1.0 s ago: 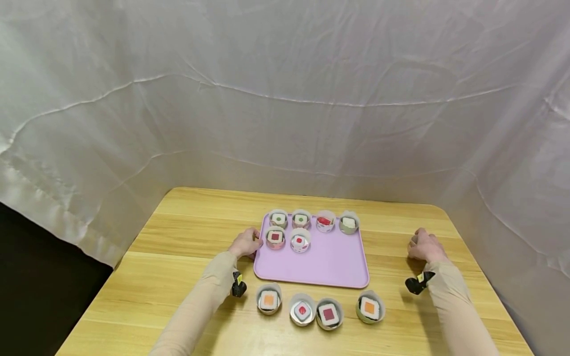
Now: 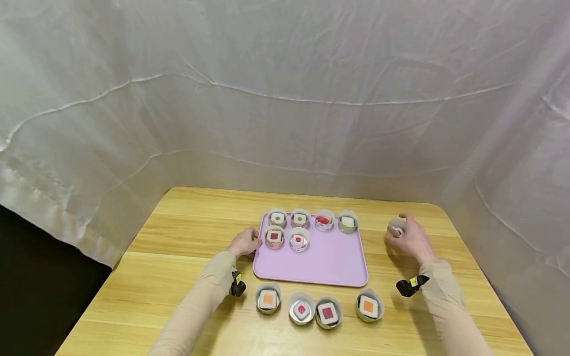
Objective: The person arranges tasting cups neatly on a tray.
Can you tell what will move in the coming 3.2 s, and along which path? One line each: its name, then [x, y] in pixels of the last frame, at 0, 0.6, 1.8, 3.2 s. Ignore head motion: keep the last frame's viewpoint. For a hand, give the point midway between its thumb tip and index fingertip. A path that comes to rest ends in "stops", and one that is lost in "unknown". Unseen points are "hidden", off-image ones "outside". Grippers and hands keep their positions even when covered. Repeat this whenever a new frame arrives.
clear cup with white and red sushi piece: [397, 229] [375, 227] [335, 235] hidden
right hand: [395, 227] [373, 223] [333, 236] unknown

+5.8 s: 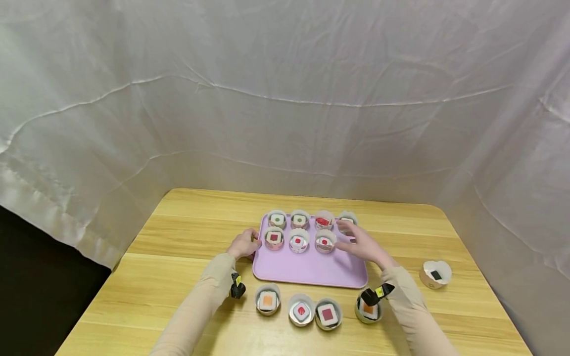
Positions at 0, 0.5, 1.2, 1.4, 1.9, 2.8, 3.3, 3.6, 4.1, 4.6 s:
clear cup with white rice ball and black seaweed patch: [436, 275] [436, 275] [436, 275] hidden hidden hidden [432, 270] [433, 271] [432, 270] [420, 261]
right hand: [338, 232] [357, 236] [404, 239] [412, 243] [412, 250] [423, 255] [427, 260] [432, 264] [431, 263] [420, 254]

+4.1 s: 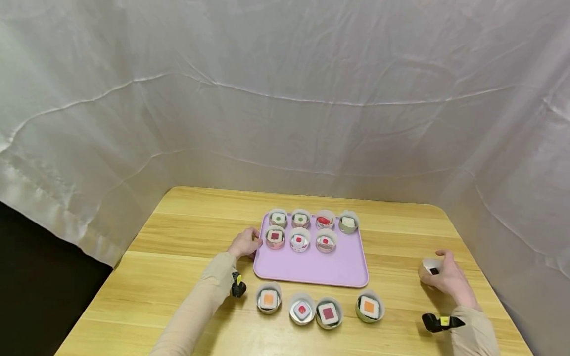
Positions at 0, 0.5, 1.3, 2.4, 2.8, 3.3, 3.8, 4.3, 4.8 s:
clear cup with white rice ball and black seaweed patch: [433, 270] [421, 261] [394, 250] [359, 244] [355, 245] [353, 242] stops
right hand: [432, 263] [421, 254] [392, 245] [357, 241] [354, 241] [354, 239] [362, 239] [360, 249] [360, 250]

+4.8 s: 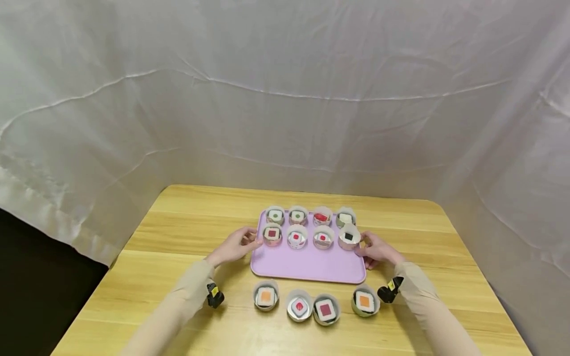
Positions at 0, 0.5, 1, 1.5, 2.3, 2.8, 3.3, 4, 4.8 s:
clear cup with orange-centered square sushi: [266, 296] [266, 296] [266, 296] [266, 296] [266, 296] [266, 296] [266, 294] [265, 283] [263, 257]
left hand: [261, 238] [265, 254] [265, 277] [270, 291] [275, 303] [274, 302] [275, 297] [273, 281] [272, 254]

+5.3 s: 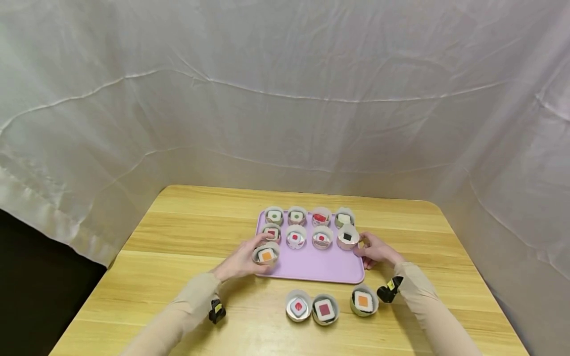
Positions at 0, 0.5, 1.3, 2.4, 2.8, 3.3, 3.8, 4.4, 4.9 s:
left hand: [273, 253] [276, 253] [274, 255] [270, 251] [270, 252] [271, 249] [278, 260] [296, 281] [302, 292]

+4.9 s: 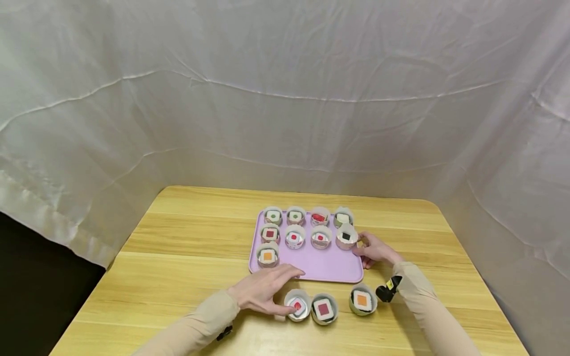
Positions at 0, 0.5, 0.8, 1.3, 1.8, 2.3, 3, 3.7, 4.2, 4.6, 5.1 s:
clear cup with red-centered teardrop sushi: [297, 306] [297, 306] [297, 306] [297, 307] [294, 298] [292, 278] [294, 258] stops
left hand: [301, 292] [307, 304] [310, 308] [310, 307] [305, 297] [301, 283] [304, 261] stops

